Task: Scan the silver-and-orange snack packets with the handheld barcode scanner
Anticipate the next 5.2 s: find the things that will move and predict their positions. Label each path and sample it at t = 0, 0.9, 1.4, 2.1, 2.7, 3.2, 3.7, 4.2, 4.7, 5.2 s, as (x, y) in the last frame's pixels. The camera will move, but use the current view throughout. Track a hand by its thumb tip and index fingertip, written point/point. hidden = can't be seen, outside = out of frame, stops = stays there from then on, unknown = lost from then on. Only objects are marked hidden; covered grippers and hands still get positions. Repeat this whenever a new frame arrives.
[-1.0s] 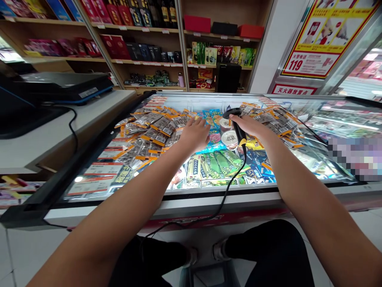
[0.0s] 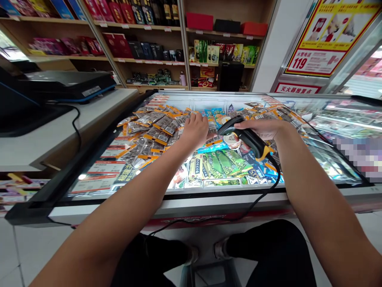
black and yellow handheld barcode scanner: (245, 136) (245, 133) (245, 130) (243, 119) (236, 120) (239, 122) (242, 123) (238, 129) (235, 130) (241, 121)
silver-and-orange snack packet: hidden hidden hidden hidden (226, 127) (224, 133) (217, 126) (214, 128) hidden hidden
left hand: (216, 134)/(207, 121) (212, 131)/(205, 119) (211, 129)/(205, 116) (206, 125)/(201, 112) (217, 136)/(225, 130) (219, 141)/(221, 134) (217, 143)/(222, 136) (218, 142)/(222, 133) (220, 136)/(217, 126) (219, 139)/(224, 134)
right hand: (234, 126)/(233, 135) (233, 123)/(233, 136) (235, 122)/(232, 132) (235, 108)/(235, 120) (232, 108)/(228, 118) (234, 107)/(230, 124) (234, 111)/(236, 123) (228, 119)/(230, 128) (227, 119)/(228, 126) (235, 109)/(233, 118)

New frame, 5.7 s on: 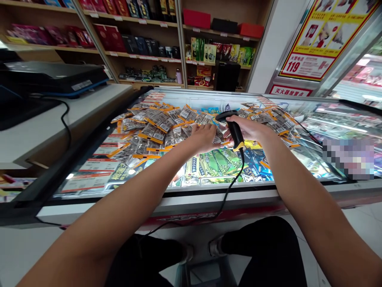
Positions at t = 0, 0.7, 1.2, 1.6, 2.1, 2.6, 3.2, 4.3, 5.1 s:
black and yellow handheld barcode scanner: (233, 128) (238, 127) (239, 126) (250, 115) (240, 120) (238, 119) (244, 124) (237, 123) (237, 124)
silver-and-orange snack packet: (219, 136) (220, 134) (220, 133) (203, 126) hidden hidden hidden hidden hidden
silver-and-orange snack packet: hidden hidden hidden hidden hidden (222, 133) (213, 129) hidden hidden
left hand: (224, 146)/(217, 135) (219, 146)/(216, 114) (220, 145)/(215, 112) (209, 137)/(208, 118) (210, 132)/(215, 125) (219, 145)/(223, 137) (214, 137)/(216, 127) (216, 137)/(219, 126) (230, 155)/(228, 134)
right hand: (226, 119)/(223, 128) (229, 118)/(231, 129) (230, 118)/(230, 130) (242, 103)/(243, 112) (235, 108)/(235, 117) (234, 105)/(232, 115) (234, 114)/(232, 123) (230, 110)/(229, 119) (229, 114)/(230, 124)

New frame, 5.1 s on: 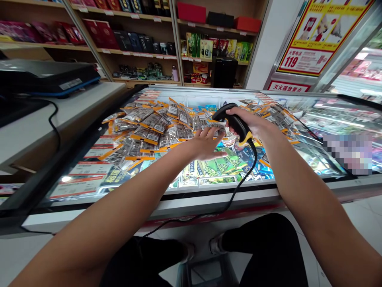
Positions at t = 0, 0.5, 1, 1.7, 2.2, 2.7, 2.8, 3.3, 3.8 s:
black and yellow handheld barcode scanner: (235, 122) (237, 116) (240, 118) (245, 122) (245, 122) (246, 121) (249, 112) (244, 117) (245, 119)
silver-and-orange snack packet: hidden hidden (224, 130) (219, 130) (219, 132) (219, 130) (216, 122) hidden hidden
heap of silver-and-orange snack packets: (146, 132) (146, 132) (146, 132) (146, 132) (146, 132) (146, 132) (146, 132) (148, 128) (130, 133)
left hand: (229, 155)/(226, 133) (215, 140)/(208, 124) (227, 149)/(230, 132) (234, 155)/(230, 132) (235, 154)/(228, 132) (235, 150)/(229, 130) (233, 135)/(226, 121) (221, 127)/(216, 116) (203, 137)/(204, 123)
right hand: (226, 111)/(228, 122) (234, 106)/(234, 116) unknown

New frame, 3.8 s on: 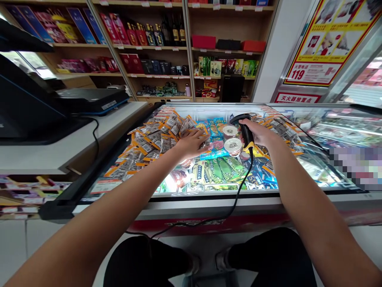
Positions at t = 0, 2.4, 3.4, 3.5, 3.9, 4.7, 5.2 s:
silver-and-orange snack packet: hidden hidden (228, 138) (226, 139) (226, 139) (220, 135) (213, 132)
left hand: (209, 147)/(211, 135) (202, 124)/(197, 111) (245, 162)/(235, 144) (248, 164)/(234, 143) (249, 166)/(234, 140) (243, 159)/(226, 139) (233, 152)/(226, 136)
right hand: (239, 123)/(241, 129) (241, 117)/(244, 122) (235, 120)/(235, 127) (232, 123)/(233, 130) (231, 124)/(232, 133) (239, 117)/(238, 129) (241, 120)/(244, 129)

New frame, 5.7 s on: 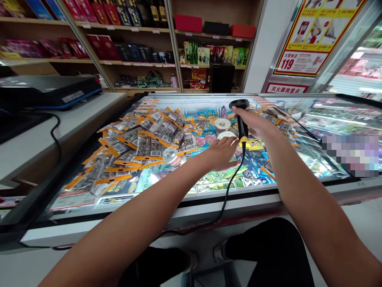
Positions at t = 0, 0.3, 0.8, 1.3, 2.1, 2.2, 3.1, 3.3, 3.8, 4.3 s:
black and yellow handheld barcode scanner: (242, 120) (248, 118) (246, 119) (241, 125) (241, 123) (239, 122) (237, 126) (237, 126) (237, 126) (245, 117)
silver-and-orange snack packet: hidden (237, 145) (225, 136) (221, 133) (199, 123) hidden hidden hidden hidden hidden
silver-and-orange snack packet: hidden hidden hidden hidden hidden hidden (213, 132) (213, 132) (210, 130) (201, 123)
left hand: (240, 163)/(241, 143) (242, 166)/(244, 145) (239, 160)/(234, 137) (241, 160)/(228, 134) (222, 142)/(206, 128) (220, 142)/(209, 125) (231, 152)/(222, 131) (230, 152)/(222, 131) (231, 151)/(221, 129) (223, 143)/(208, 130)
right hand: (233, 107)/(233, 117) (242, 103)/(241, 112) (239, 103)/(238, 117) (230, 110)/(233, 125) (239, 109)/(240, 122) (237, 110)/(237, 122) (227, 114)/(227, 125) (227, 113)/(229, 126) (228, 112)/(228, 126) (241, 108)/(241, 115)

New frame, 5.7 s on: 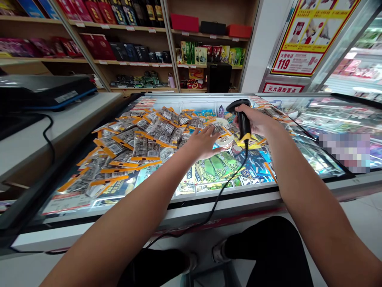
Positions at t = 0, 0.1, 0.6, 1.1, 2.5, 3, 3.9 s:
black and yellow handheld barcode scanner: (242, 120) (243, 124) (240, 126) hidden (286, 115) (301, 141) (258, 138)
silver-and-orange snack packet: (218, 130) (216, 129) (208, 126) hidden hidden hidden hidden
silver-and-orange snack packet: hidden hidden hidden hidden hidden (268, 157) (228, 131)
left hand: (226, 150)/(223, 133) (223, 148)/(219, 133) (221, 145)/(212, 130) (227, 148)/(223, 130) (238, 156)/(238, 142) (264, 176)/(276, 164) (227, 142)/(226, 129)
right hand: (235, 109)/(236, 117) (232, 115)/(233, 124) (230, 116)/(231, 126) unknown

